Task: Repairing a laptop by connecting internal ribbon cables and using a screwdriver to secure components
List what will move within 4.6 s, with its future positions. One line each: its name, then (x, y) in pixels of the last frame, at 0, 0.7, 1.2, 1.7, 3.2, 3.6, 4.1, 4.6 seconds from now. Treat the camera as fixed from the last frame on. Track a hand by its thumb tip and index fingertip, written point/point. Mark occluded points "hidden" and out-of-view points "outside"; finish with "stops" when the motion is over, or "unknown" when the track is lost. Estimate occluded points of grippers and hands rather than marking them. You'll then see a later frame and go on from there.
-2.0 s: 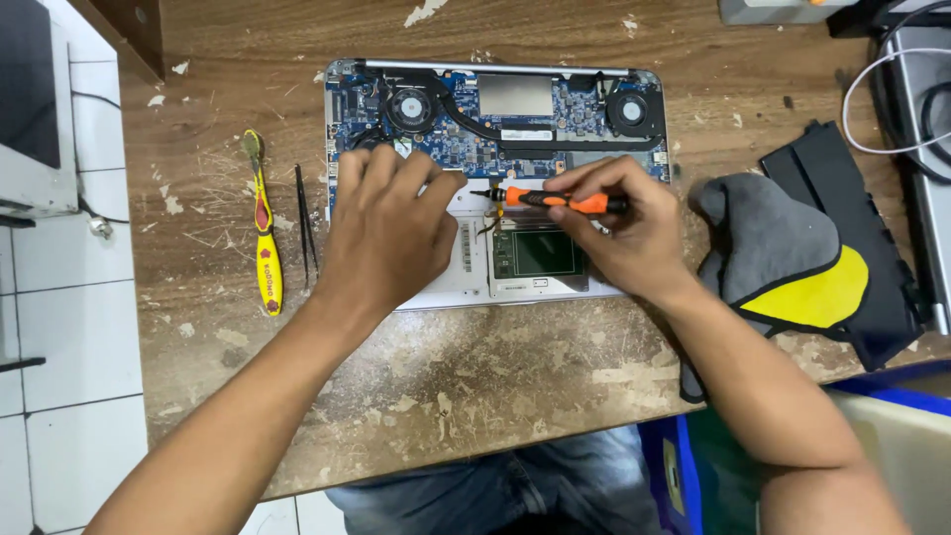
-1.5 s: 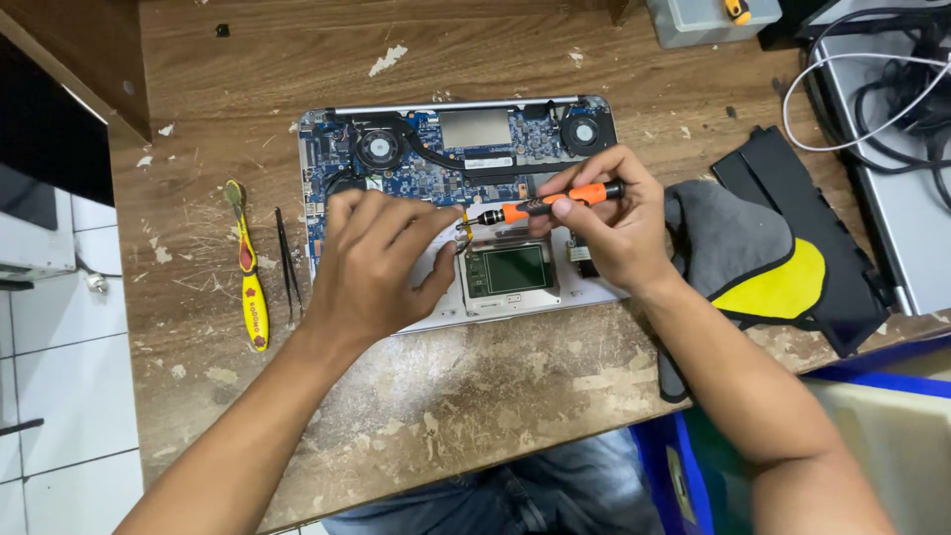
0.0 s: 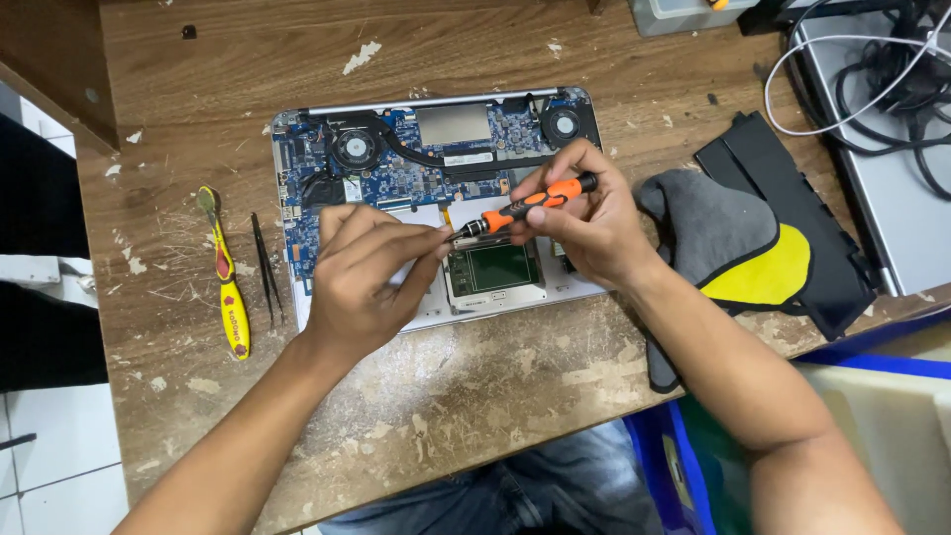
orange and black screwdriver: (526, 207) (541, 200) (604, 229) (581, 228) hidden (566, 232) (561, 238) (560, 230)
opened silver laptop: (441, 210) (441, 210) (453, 202) (446, 184) (448, 183) (448, 182) (450, 183) (483, 182)
left hand: (442, 238)/(449, 237) (484, 293)/(468, 239) (501, 315)/(504, 292) (478, 305)/(534, 263) (493, 310)/(529, 265) (498, 304)/(534, 260) (507, 294)/(535, 255) (604, 231)/(581, 195)
right hand: (534, 213)/(552, 181) (551, 210)/(577, 154) (581, 255)/(630, 188) (584, 245)/(560, 204) (599, 266)/(556, 271) (564, 248)/(547, 220) (581, 256)/(561, 237) (575, 261)/(555, 222)

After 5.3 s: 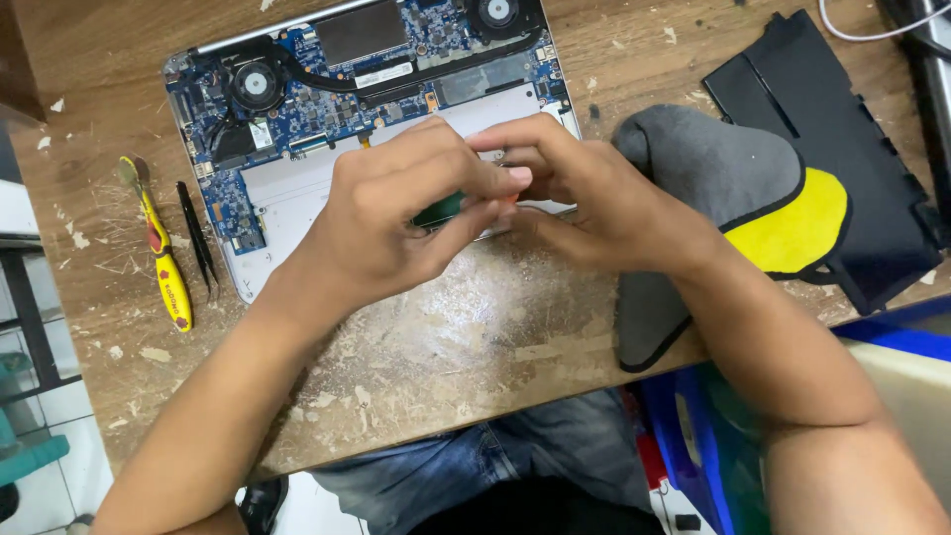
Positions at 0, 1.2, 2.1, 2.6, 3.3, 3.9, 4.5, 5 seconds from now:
orange and black screwdriver: (508, 199) hidden hidden (499, 205) (502, 169) (500, 162) (521, 139) (502, 159)
opened silver laptop: (371, 137) (348, 155) (353, 178) (369, 139) (369, 139) (365, 148) stops
left hand: (517, 203)/(511, 188) (515, 221)/(488, 217) (532, 209)/(521, 202) (464, 237)/(453, 229) (467, 251)/(476, 226) (475, 249)/(475, 232) (473, 247)/(481, 224) (471, 249)/(481, 220)
right hand: (503, 217)/(473, 146) (508, 213)/(521, 208) (496, 214)/(529, 196) (488, 227)/(465, 181) (492, 208)/(497, 130) (481, 198)/(492, 107) (487, 170)/(532, 67) (481, 198)/(504, 95)

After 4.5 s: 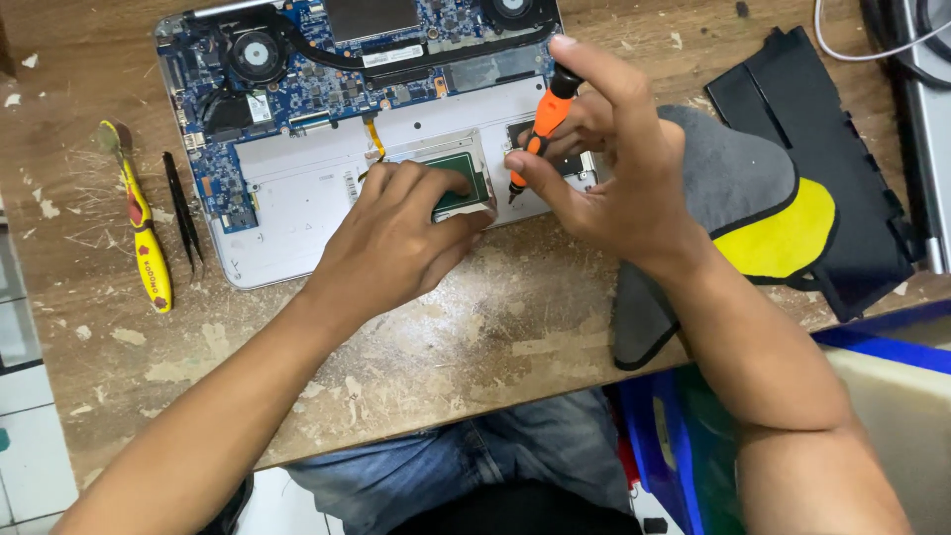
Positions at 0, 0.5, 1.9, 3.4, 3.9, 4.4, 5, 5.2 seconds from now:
orange and black screwdriver: (544, 125) (521, 145) (508, 162) (508, 186) (508, 187) (510, 192) (513, 182) (501, 194)
left hand: (480, 236)/(488, 213) (478, 238)/(490, 209) (480, 236)/(479, 220) (481, 232)/(482, 221) (483, 232)/(483, 218) (483, 236)/(487, 218) (483, 236)/(474, 229) (478, 234)/(468, 233)
right hand: (505, 155)/(564, 50) (494, 185)/(532, 77) (492, 197)/(507, 109) (506, 216)/(508, 148) (506, 214)/(511, 150) (511, 219)/(517, 161) (496, 210)/(515, 150) (492, 216)/(487, 167)

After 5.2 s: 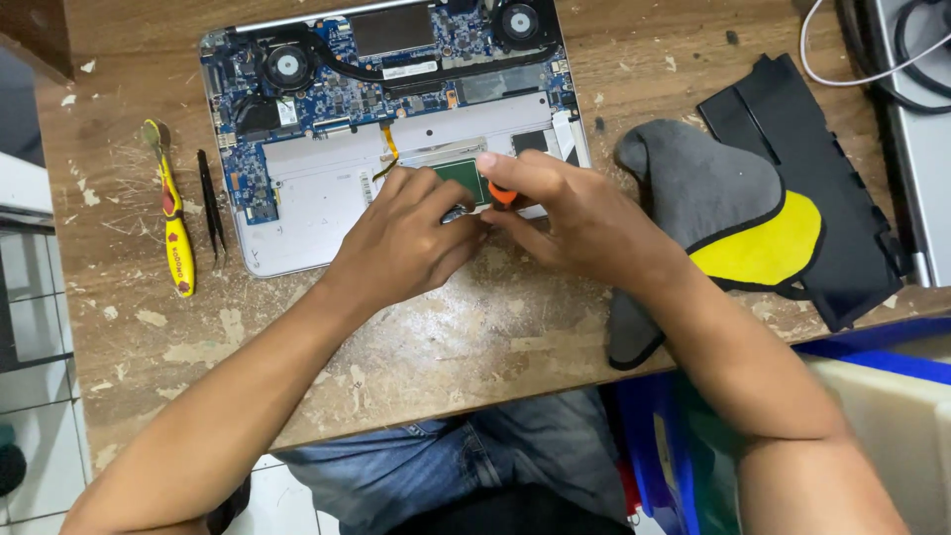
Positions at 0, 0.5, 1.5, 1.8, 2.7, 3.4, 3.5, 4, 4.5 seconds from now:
orange and black screwdriver: (502, 192) (504, 198) (539, 160) (538, 148) (538, 154) (529, 162) (526, 164) (544, 156) (541, 148)
opened silver laptop: (394, 129) (396, 127) (396, 129) (415, 166) (424, 178) stops
left hand: (481, 232)/(471, 232) (482, 235)/(476, 227) (477, 231)/(465, 214) (504, 282)/(479, 266) (512, 290)/(509, 243) (516, 292)/(515, 246) (516, 296)/(516, 242) stops
right hand: (493, 215)/(489, 164) (502, 219)/(493, 166) (511, 188)/(551, 101) (512, 188)/(548, 101) (519, 186)/(543, 114) (512, 193)/(529, 132) (511, 194)/(527, 131) (521, 186)/(556, 120) (513, 179)/(555, 108)

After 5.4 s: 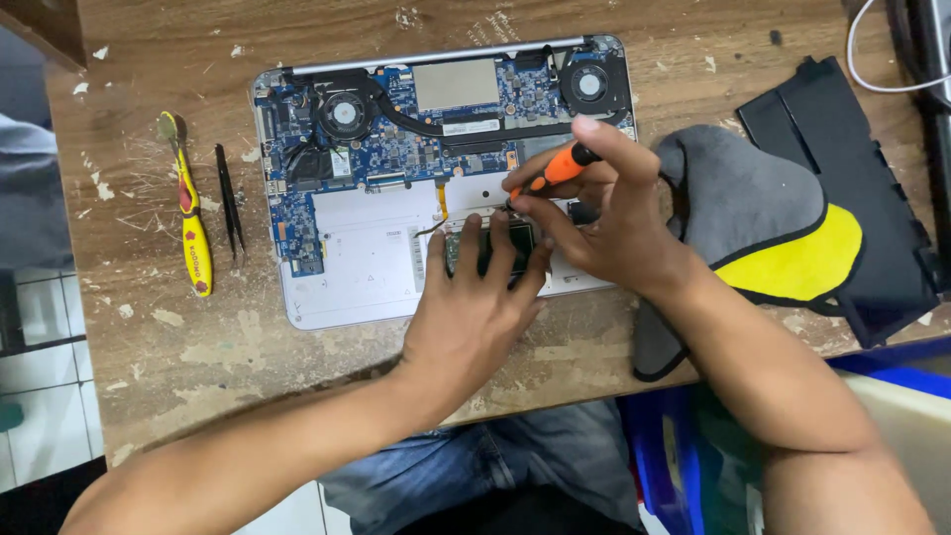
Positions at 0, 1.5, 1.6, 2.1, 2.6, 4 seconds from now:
orange and black screwdriver: (554, 171) (499, 187) (500, 187) (512, 184) (467, 182) (451, 182)
left hand: (536, 297)/(545, 235) (533, 278)/(530, 235) (539, 281)/(533, 233) (529, 281)/(526, 249) (520, 284)/(544, 240) (515, 285)/(531, 238)
right hand: (518, 203)/(575, 137) (502, 208)/(490, 160) (502, 209)/(494, 165) (503, 207)/(516, 157) (453, 216)/(462, 152) (435, 213)/(449, 152)

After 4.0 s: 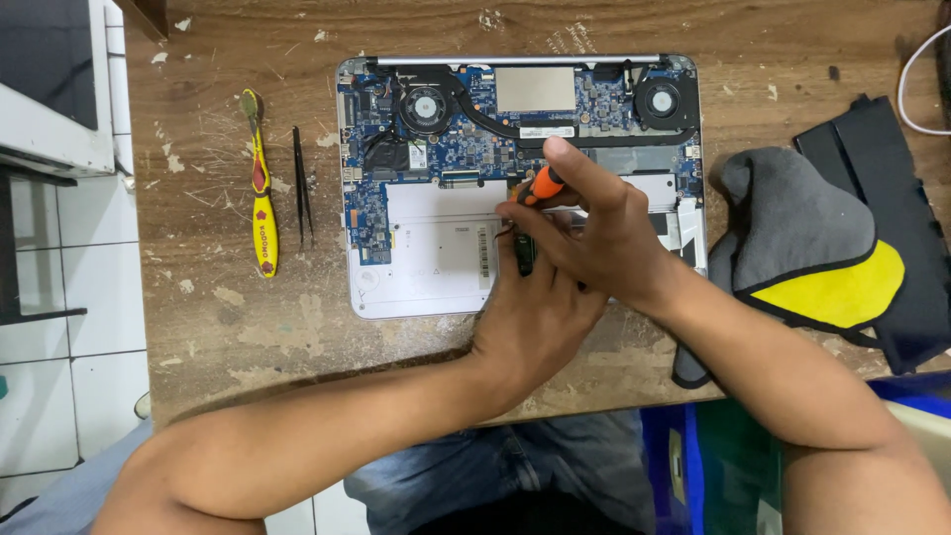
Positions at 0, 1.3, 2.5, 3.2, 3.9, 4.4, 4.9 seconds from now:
orange and black screwdriver: (541, 186) (525, 192) (640, 181) (640, 186) (639, 189) (607, 206) (553, 224)
opened silver laptop: (522, 184) (524, 186) (508, 151) (508, 149) (509, 152) (505, 147) (505, 145)
left hand: (573, 291)/(595, 246) (597, 282)/(591, 256) (585, 260)/(582, 201) (564, 251)/(576, 205) (564, 264)/(539, 198) (490, 280)/(495, 233) (487, 250)/(497, 222)
right hand: (510, 214)/(559, 157) (507, 215)/(518, 153) (579, 199)/(696, 153) (577, 205)/(690, 158) (578, 209)/(694, 162) (555, 236)/(646, 174) (524, 257)/(573, 183)

